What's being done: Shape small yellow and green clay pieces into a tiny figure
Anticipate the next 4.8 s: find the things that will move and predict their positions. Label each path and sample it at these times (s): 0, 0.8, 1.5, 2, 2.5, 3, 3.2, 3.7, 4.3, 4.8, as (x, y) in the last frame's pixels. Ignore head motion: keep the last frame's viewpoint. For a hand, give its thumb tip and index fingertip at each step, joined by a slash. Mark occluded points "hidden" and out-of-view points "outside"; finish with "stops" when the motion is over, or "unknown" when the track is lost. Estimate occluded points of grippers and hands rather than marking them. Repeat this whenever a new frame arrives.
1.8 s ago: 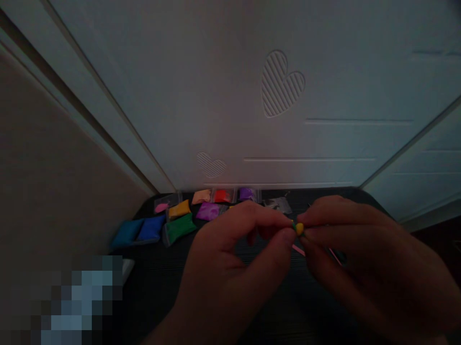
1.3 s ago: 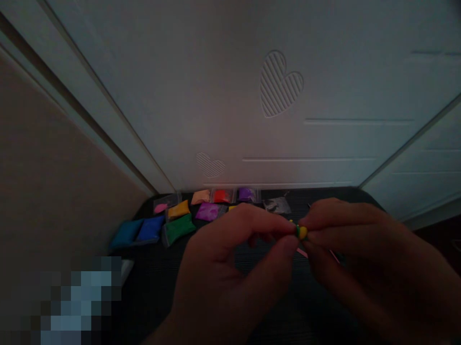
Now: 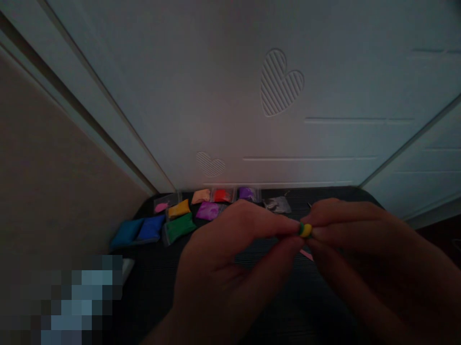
small yellow and green clay figure: (305, 230) (306, 234) (306, 232) (303, 227) (304, 228) (303, 228) (302, 229) (299, 228) (296, 228) (296, 228)
left hand: (289, 246)/(305, 234) (284, 244)/(302, 233) (285, 245)/(303, 232) (281, 245)/(298, 227) (287, 246)/(300, 233) (283, 240)/(297, 226) (282, 241)/(299, 230) (279, 239)/(296, 228) (280, 237)/(293, 227) (286, 238)/(293, 229)
right hand: (312, 254)/(314, 242) (309, 259)/(313, 226) (306, 263)/(312, 250) (302, 260)/(299, 247) (304, 253)/(306, 244) (312, 242)/(306, 220) (308, 244)/(301, 228) (308, 245)/(303, 231) (302, 248)/(296, 230) (301, 252)/(293, 232)

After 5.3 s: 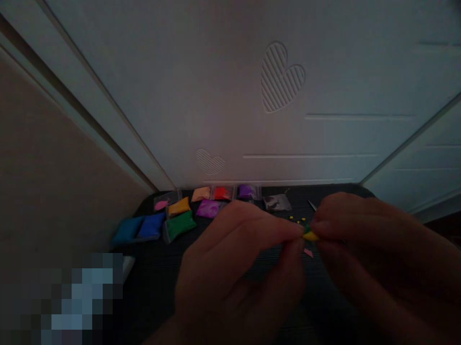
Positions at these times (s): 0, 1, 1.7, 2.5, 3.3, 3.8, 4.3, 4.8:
small yellow and green clay figure: (309, 234) (308, 233) (304, 229) (305, 231) (309, 234) (312, 237) (301, 223) (279, 205)
left hand: (291, 237)/(304, 236) (295, 236)/(307, 228) (291, 235)/(297, 225) (294, 235)/(298, 229) (297, 247)/(322, 236) (298, 252)/(327, 242) (291, 236)/(308, 232) (276, 215)/(278, 215)
right hand: (323, 253)/(319, 236) (314, 249)/(313, 234) (316, 245)/(310, 226) (310, 247)/(309, 215) (314, 247)/(305, 227) (315, 251)/(316, 230) (311, 246)/(308, 235) (321, 233)/(320, 228)

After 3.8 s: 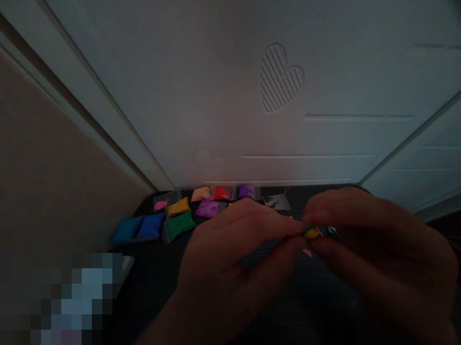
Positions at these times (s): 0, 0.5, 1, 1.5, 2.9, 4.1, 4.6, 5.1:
small yellow and green clay figure: (311, 233) (300, 220) (279, 203) (257, 250) (269, 261) stops
left hand: (297, 248)/(325, 237) (290, 233)/(307, 228) (275, 213)/(277, 213) (257, 253)/(257, 255) (265, 266)/(267, 261) (265, 266)/(264, 261) (265, 266)/(265, 262) (265, 267)/(265, 257)
right hand: (314, 247)/(315, 226) (310, 243)/(307, 231) (320, 230)/(319, 224) (274, 272)/(271, 271) (272, 269)/(270, 264) stops

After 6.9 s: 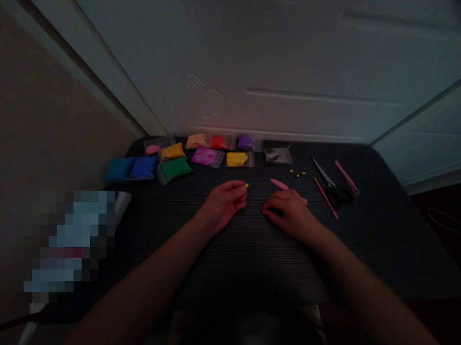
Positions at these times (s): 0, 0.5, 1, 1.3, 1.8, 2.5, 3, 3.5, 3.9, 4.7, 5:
small yellow and green clay figure: (246, 186) (224, 142) (247, 196) (256, 196) stops
bag of bright yellow clay: (239, 159) (239, 159) (239, 159) (239, 159) (239, 159) (242, 160) (242, 169) (239, 188) (245, 199) (243, 198) (253, 170)
left hand: (245, 189)/(244, 186) (227, 147)/(232, 149) (249, 200)/(252, 199) (258, 198)/(262, 197) (256, 199)/(261, 193) (245, 169)/(251, 158) (244, 170)/(248, 167) (244, 173)/(246, 176) (257, 188)/(256, 188) (253, 180)/(253, 177) (251, 174)/(242, 151)
right hand: (266, 214)/(263, 212) (274, 202)/(269, 205) (276, 201)/(270, 203) (284, 194)/(278, 187) (287, 190)/(283, 189) (288, 191)/(282, 189) (286, 188)/(282, 186) (263, 175)/(258, 168) (265, 191)/(257, 194) (264, 198)/(260, 199) (271, 184)/(268, 184)

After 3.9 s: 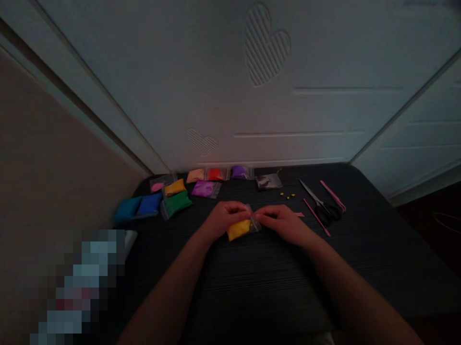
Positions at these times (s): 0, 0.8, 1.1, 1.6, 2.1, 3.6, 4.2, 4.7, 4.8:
bag of bright yellow clay: (241, 226) (239, 226) (246, 199) (251, 196) stops
left hand: (250, 215)/(251, 215) (247, 208)/(247, 205) (244, 204)/(235, 184) (255, 211)/(253, 207) (251, 209)/(252, 207) (254, 212)/(255, 213) (253, 211)/(256, 212) (249, 206)/(243, 189) (248, 204)/(244, 190)
right hand: (257, 218)/(251, 221) (256, 225)/(254, 226) (262, 211)/(260, 211) (261, 214)/(256, 212) (260, 215)/(256, 213) (260, 213)/(256, 210) (262, 211)/(258, 208) (268, 203)/(266, 203) (267, 202)/(265, 203)

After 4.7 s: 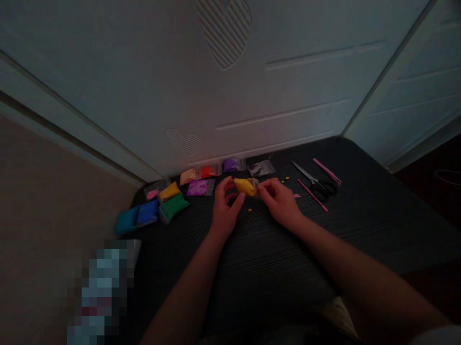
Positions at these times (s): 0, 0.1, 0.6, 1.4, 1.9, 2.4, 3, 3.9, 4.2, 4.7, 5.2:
bag of bright yellow clay: (246, 187) (243, 189) (241, 192) (234, 188) (230, 187) (231, 191) (237, 192) (237, 207) (237, 199) (249, 188) (250, 186)
left hand: (242, 196)/(234, 181) (241, 194)/(235, 181) (239, 194)/(240, 188) (232, 190)/(233, 186) (228, 188)/(226, 183) (230, 192)/(220, 184) (229, 190)/(229, 185) (235, 194)/(235, 195) (229, 189)/(231, 188) (236, 193)/(238, 193) (237, 193)/(239, 195)
right hand: (260, 190)/(258, 191) (259, 189)/(258, 191) (256, 197)/(252, 192) (263, 186)/(261, 187) (264, 183)/(263, 184) (265, 183)/(262, 185) (255, 196)/(255, 195) (252, 204)/(250, 203) (245, 219)/(242, 217) (258, 191)/(258, 189) (255, 196)/(254, 196)

